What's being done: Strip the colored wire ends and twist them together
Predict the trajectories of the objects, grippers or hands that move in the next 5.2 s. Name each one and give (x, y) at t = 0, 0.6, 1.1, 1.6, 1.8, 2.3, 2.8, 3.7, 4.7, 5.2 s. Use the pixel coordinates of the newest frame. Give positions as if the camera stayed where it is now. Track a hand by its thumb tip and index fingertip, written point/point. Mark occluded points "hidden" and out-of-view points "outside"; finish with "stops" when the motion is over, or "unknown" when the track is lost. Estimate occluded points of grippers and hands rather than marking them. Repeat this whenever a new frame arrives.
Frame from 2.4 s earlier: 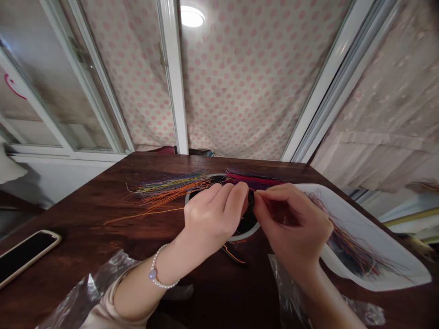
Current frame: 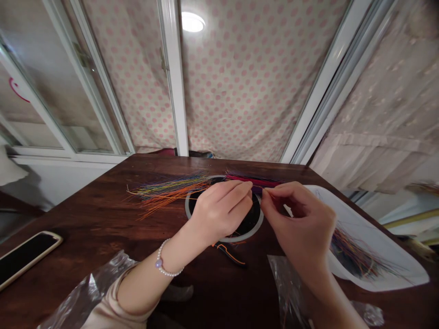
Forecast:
thin orange wire: (257, 186) (253, 192) (254, 194) (253, 193) (254, 196) (255, 196) (257, 195) (264, 202) (266, 200) (259, 190)
left hand: (248, 196)/(252, 201) (245, 191)/(237, 198) (247, 190)/(228, 195) (245, 193)/(235, 200) (246, 195)/(235, 201) (246, 197)/(239, 203) (249, 205)/(249, 212) (255, 228)/(253, 234) (253, 224)/(254, 232) (250, 196)/(245, 204)
right hand: (265, 193)/(265, 199) (266, 197)/(263, 202) (270, 204)/(264, 206) (278, 191)/(260, 202) (273, 201)/(262, 207) (266, 199)/(260, 198) (276, 185)/(274, 180) (279, 180)/(277, 178) (283, 185)/(280, 188) (277, 186)/(304, 184)

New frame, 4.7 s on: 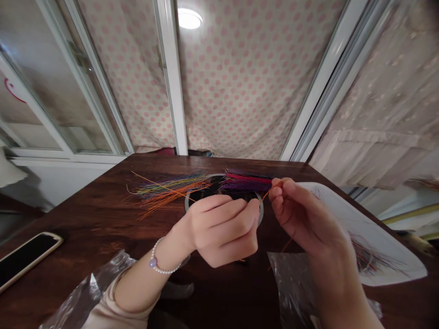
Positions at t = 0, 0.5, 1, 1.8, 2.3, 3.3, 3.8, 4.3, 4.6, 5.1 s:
thin orange wire: (264, 197) (257, 188) (263, 195) (257, 187) (251, 184) (252, 193) (256, 209) (255, 203) (254, 200) (258, 205)
left hand: (252, 221)/(253, 230) (248, 194)/(244, 202) (257, 200)/(244, 200) (248, 192)/(254, 191) (245, 185)/(244, 190) (241, 192)/(258, 195) (244, 206)/(262, 209) (244, 204)/(257, 217) (240, 200)/(255, 208) (252, 206)/(255, 217)
right hand: (282, 182)/(278, 186) (275, 183)/(302, 181) (276, 199)/(311, 202) (272, 182)/(291, 180) (274, 189)/(305, 190) (258, 201)/(264, 197) (252, 212)/(255, 215) (262, 206)/(256, 205) (256, 200)/(256, 195) (257, 202)/(260, 208)

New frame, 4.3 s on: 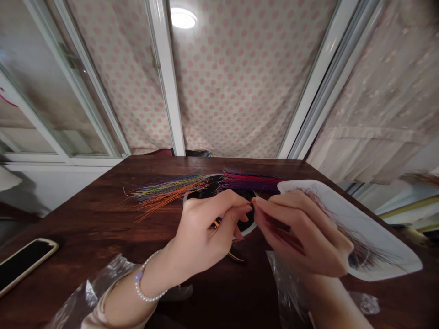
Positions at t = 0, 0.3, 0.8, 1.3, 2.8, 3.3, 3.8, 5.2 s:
thin orange wire: (250, 203) (249, 200) (253, 205) (254, 198) (256, 199) (189, 180) (173, 185) (124, 175)
left hand: (239, 204)/(252, 217) (235, 200)/(250, 208) (247, 207)/(250, 217) (254, 199)/(256, 212) (260, 195)/(258, 222) (180, 153)/(187, 164) (137, 135)/(154, 143) (113, 146)/(113, 140)
right hand: (257, 206)/(251, 205) (251, 201)/(250, 196) (252, 202)/(255, 208) (253, 196)/(256, 199) (264, 183)/(266, 173) (208, 209)/(202, 212) (199, 211)/(194, 232) unknown

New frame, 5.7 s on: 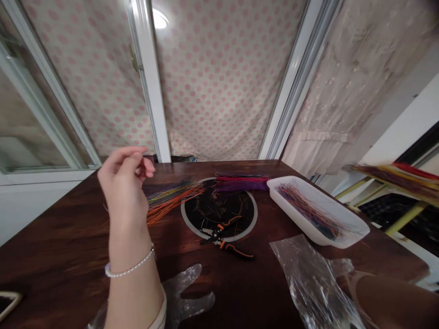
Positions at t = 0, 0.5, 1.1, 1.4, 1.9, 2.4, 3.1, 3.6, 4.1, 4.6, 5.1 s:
black and orange wire stripper: (224, 239) (224, 239) (225, 238) (223, 235) (232, 189) (253, 171) (270, 174) (235, 191) (240, 187) stops
thin orange wire: (148, 187) (194, 192) hidden hidden hidden hidden hidden hidden hidden hidden hidden
thin orange wire: hidden hidden (193, 190) (190, 178) (184, 162) (197, 159) (205, 159) (221, 166) (224, 170) stops
left hand: (144, 155)/(147, 152) (196, 190)/(193, 187) (195, 195)/(190, 191) (190, 182)/(187, 179) (183, 164)/(184, 166) (203, 159)/(195, 164) (211, 160)/(202, 166) (224, 169)/(215, 175) (227, 174)/(217, 181) stops

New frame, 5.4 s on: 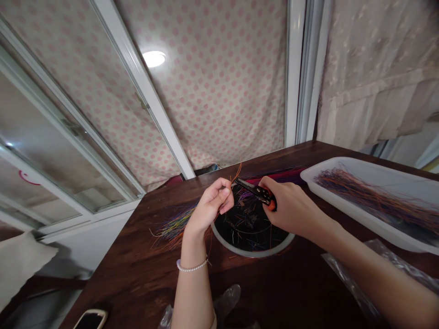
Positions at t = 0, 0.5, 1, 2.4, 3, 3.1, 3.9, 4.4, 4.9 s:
black and orange wire stripper: (263, 195) (265, 194) (267, 191) (280, 212) (280, 212) (280, 213) (276, 231) stops
thin orange wire: (234, 181) (230, 184) (231, 186) (248, 201) (249, 202) (248, 202) (243, 201) (243, 199) (246, 200)
left hand: (236, 188)/(230, 193) (229, 181)/(224, 188) (209, 177)/(205, 172) (242, 200)/(251, 200) (243, 201)/(252, 202) (243, 202)/(251, 204) (237, 205)/(250, 220) (239, 202)/(251, 222) (239, 204)/(251, 223)
right hand: (269, 203)/(260, 195) (269, 201)/(261, 193) (271, 199)/(263, 189) (282, 215)/(270, 203) (283, 219)/(270, 205) (285, 222)/(270, 205) (264, 245)/(261, 260) (265, 249)/(262, 260) (261, 250)/(263, 263)

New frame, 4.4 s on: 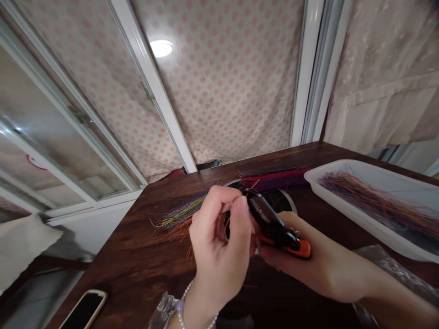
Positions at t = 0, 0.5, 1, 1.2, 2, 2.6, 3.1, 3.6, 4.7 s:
black and orange wire stripper: (276, 228) (276, 230) (278, 233) (278, 234) (279, 236) (282, 238) (279, 234) (284, 230) (287, 232)
thin orange wire: (245, 195) (248, 196) (249, 196) (248, 197) (250, 200) (252, 201) (252, 198) (257, 201) (259, 204)
left hand: (241, 197)/(252, 218) (242, 198)/(253, 219) (242, 198)/(253, 219) (241, 199)/(253, 222) (242, 200)/(253, 222) (240, 202)/(253, 225) (245, 198)/(253, 215) (251, 201)/(259, 222) (256, 204)/(262, 224)
right hand: (264, 245)/(261, 256) (260, 246)/(262, 259) (255, 255)/(269, 270) (252, 255)/(268, 272) (252, 270)/(248, 267) (256, 272)/(239, 251) (250, 248)/(239, 246) (258, 250)/(243, 218) (258, 252)/(246, 225)

